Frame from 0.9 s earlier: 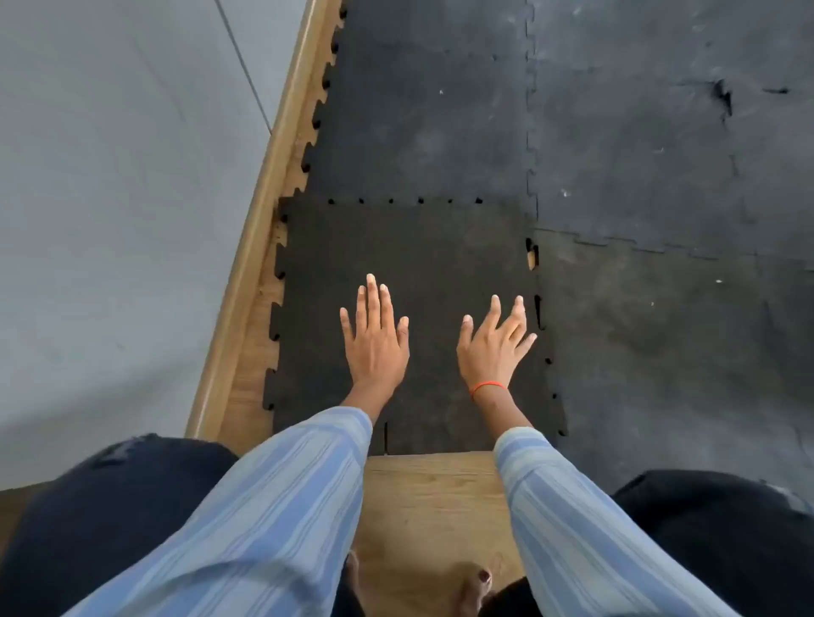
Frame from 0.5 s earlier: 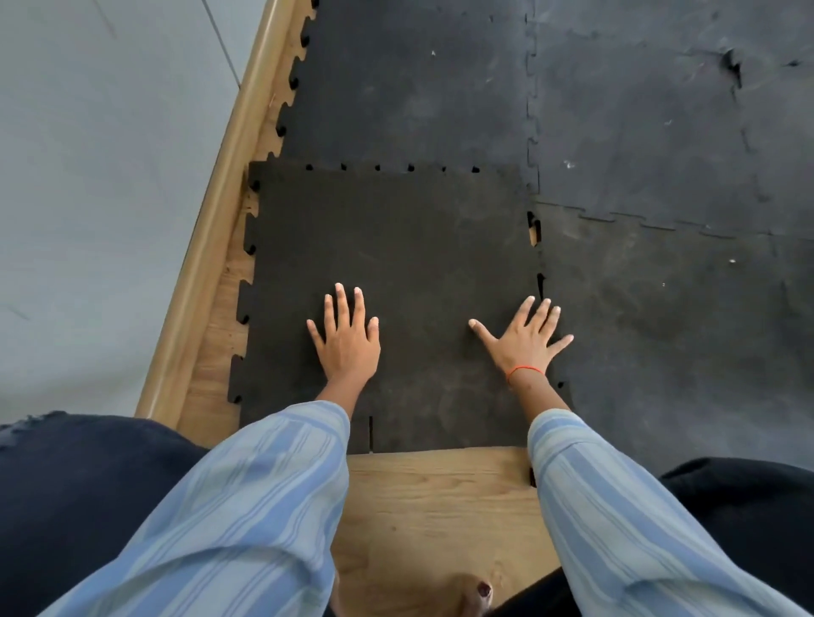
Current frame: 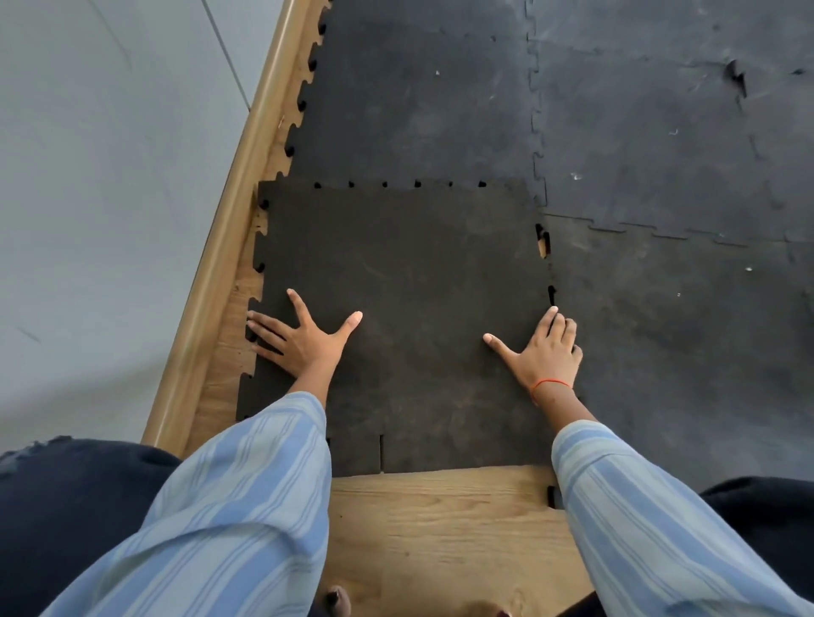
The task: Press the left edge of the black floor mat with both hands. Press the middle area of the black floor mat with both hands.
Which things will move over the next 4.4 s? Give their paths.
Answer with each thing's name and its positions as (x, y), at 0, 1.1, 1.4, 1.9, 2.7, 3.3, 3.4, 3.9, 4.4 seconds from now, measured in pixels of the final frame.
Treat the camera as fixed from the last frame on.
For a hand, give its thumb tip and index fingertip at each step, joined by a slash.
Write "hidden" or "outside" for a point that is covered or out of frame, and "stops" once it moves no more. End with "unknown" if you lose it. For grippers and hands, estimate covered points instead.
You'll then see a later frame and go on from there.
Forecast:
black interlocking floor mat tile: (401, 318) (404, 339) (402, 338) (398, 334) (393, 333) stops
left hand: (359, 312)/(288, 292) (339, 305)/(266, 293) (331, 307)/(261, 296) (329, 305)/(259, 294) (381, 315)/(320, 297) (431, 340)/(383, 307) stops
right hand: (488, 336)/(557, 309) (496, 362)/(560, 359) (509, 336)/(558, 350) (498, 348)/(555, 348) (491, 367)/(558, 356) (485, 387)/(554, 372) (481, 387)/(552, 372) (512, 412)/(564, 400) (498, 378)/(548, 363)

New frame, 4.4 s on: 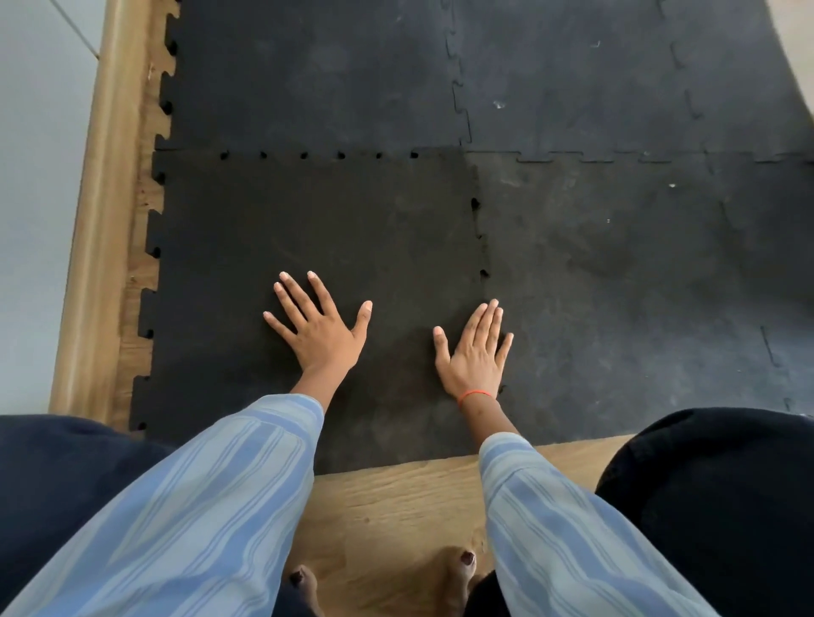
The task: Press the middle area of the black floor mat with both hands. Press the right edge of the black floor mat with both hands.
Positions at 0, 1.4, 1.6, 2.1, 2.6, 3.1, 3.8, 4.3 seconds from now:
black interlocking floor mat tile: (318, 302) (329, 306) (329, 305) (336, 306) (338, 303) (331, 301) stops
left hand: (365, 304)/(307, 278) (342, 223)/(315, 182) (341, 223)/(314, 181) (313, 208)/(284, 166) (271, 212)/(213, 162) (276, 204)/(222, 157) (381, 310)/(326, 244) (384, 312)/(330, 245)
right hand: (440, 332)/(488, 309) (404, 209)/(437, 158) (403, 211)/(434, 158) (366, 195)/(364, 159) (354, 217)/(382, 163) (369, 224)/(410, 161) (404, 278)/(468, 240) (417, 220)/(469, 179)

